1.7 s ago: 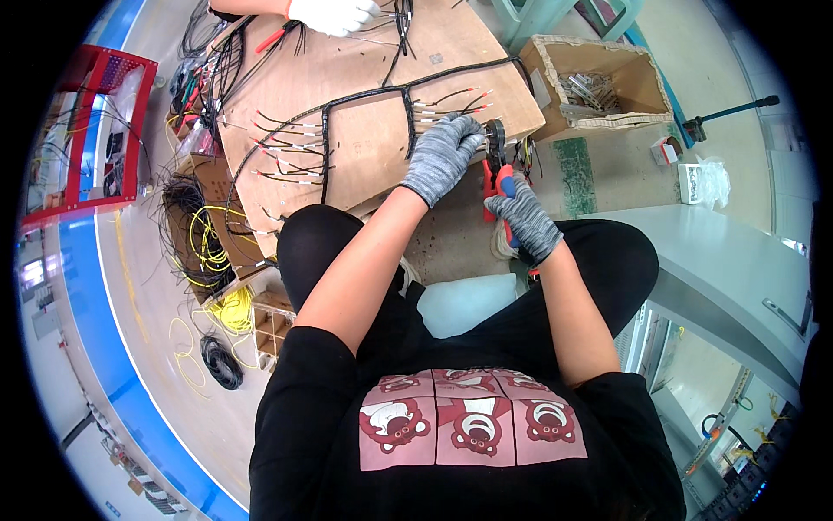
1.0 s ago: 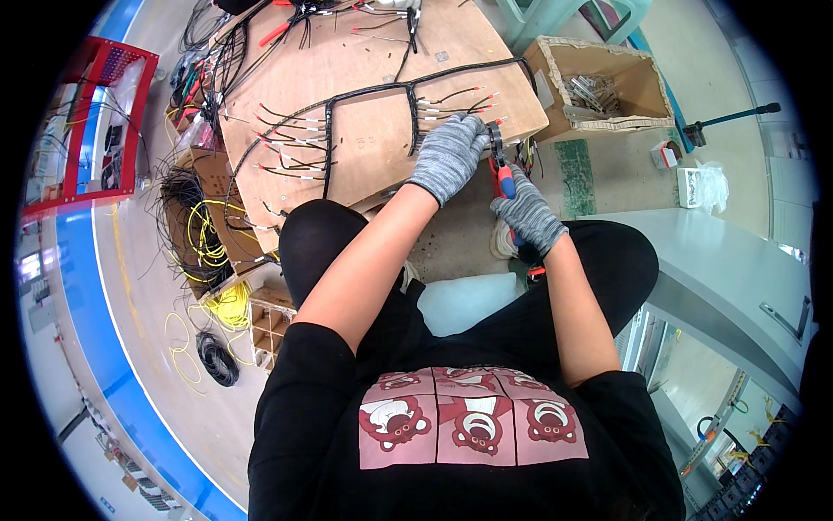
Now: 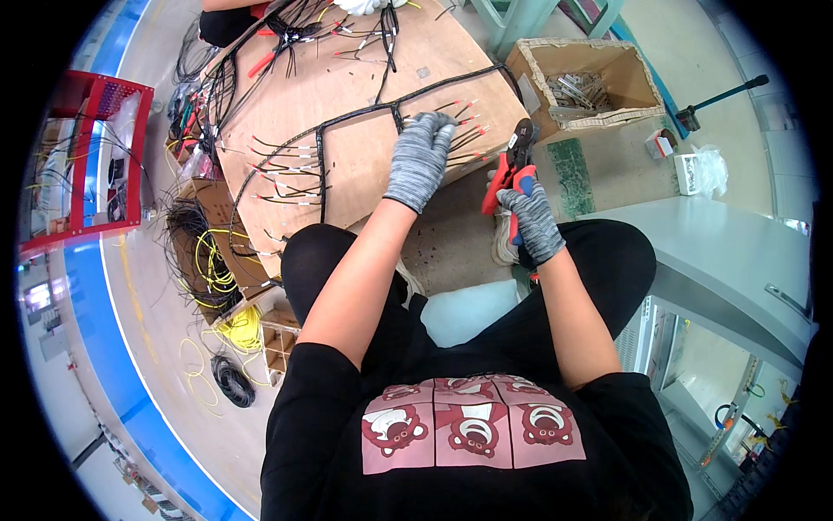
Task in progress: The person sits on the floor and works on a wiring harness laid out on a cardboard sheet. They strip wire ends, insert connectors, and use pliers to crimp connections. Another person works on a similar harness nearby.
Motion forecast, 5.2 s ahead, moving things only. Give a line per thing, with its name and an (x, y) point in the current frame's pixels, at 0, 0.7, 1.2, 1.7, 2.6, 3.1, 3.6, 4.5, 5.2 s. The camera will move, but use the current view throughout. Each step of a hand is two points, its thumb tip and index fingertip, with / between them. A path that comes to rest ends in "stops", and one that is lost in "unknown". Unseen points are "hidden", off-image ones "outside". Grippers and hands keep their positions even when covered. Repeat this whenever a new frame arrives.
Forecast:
red and blue crimping pliers: (513, 172) (513, 171) (466, 177) (477, 172) (478, 170) (479, 173) (478, 174) (496, 166) (518, 160)
left hand: (449, 128)/(445, 124) (462, 130)/(459, 117) (445, 126)/(443, 121) (456, 134)/(452, 128) (456, 133)/(452, 126) (455, 136)/(452, 128) (453, 136)/(451, 131) (447, 129)/(444, 124) (448, 113)/(446, 106)
right hand: (499, 195)/(500, 171) (494, 197)/(499, 183) (457, 211)/(459, 187) (462, 199)/(472, 170) (465, 201)/(476, 171) (465, 198)/(479, 174) (468, 200)/(476, 177) (479, 187)/(483, 167) (503, 185)/(501, 162)

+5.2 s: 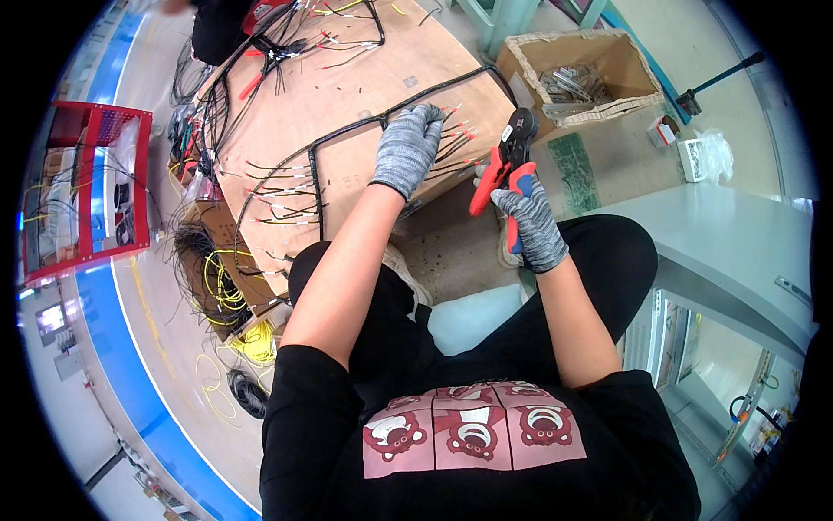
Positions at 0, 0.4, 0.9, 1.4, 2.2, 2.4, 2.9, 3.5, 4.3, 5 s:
red and blue crimping pliers: (510, 165) (502, 173) (485, 174) (490, 179) (495, 170) (496, 170) (492, 160) (508, 152) (490, 161) (487, 162)
left hand: (438, 122)/(435, 114) (450, 128)/(448, 122) (456, 145)/(457, 139) (464, 148)/(457, 138) (459, 141)/(454, 140) (462, 139)/(453, 138) (454, 134)/(447, 129) (442, 126)/(443, 117) (462, 132)/(453, 129) (463, 133)/(453, 128)
right hand: (496, 193)/(493, 169) (484, 206)/(486, 177) (473, 208)/(477, 184) (481, 212)/(494, 175) (495, 197)/(497, 161) (497, 196)/(499, 166) (488, 187)/(494, 166) (496, 174)/(502, 162) (487, 187)/(490, 167) (483, 189)/(491, 169)

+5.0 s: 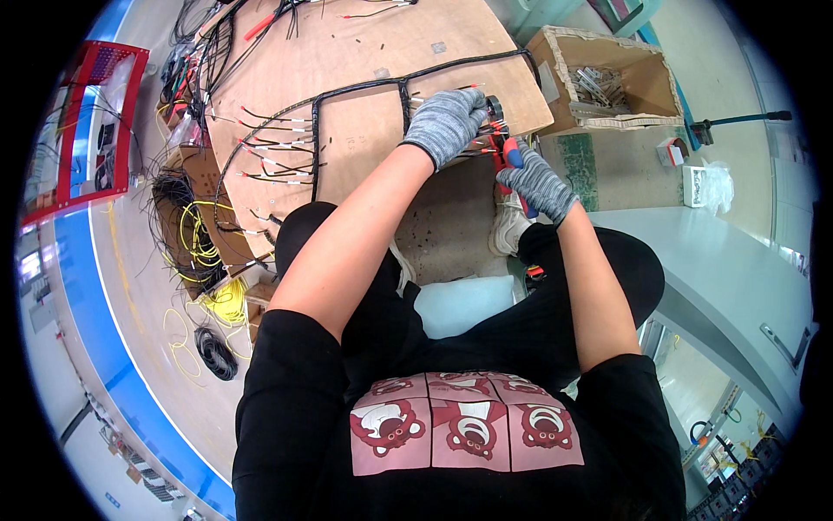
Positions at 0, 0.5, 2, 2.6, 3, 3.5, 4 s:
red and blue crimping pliers: (505, 147) (504, 149) (507, 132) (501, 131) (499, 132) (499, 130) (564, 136)
left hand: (486, 113)/(475, 105) (485, 113)/(474, 105) (475, 91)/(467, 86) (475, 92)/(465, 88) (475, 93)/(466, 87) (474, 93)/(464, 89) (463, 91)/(458, 82)
right hand: (498, 174)/(507, 155) (500, 176)/(507, 156) (495, 155)/(499, 138) (488, 155)/(494, 137) (487, 157)/(496, 134) (487, 149)/(502, 124) (544, 157)/(551, 133)

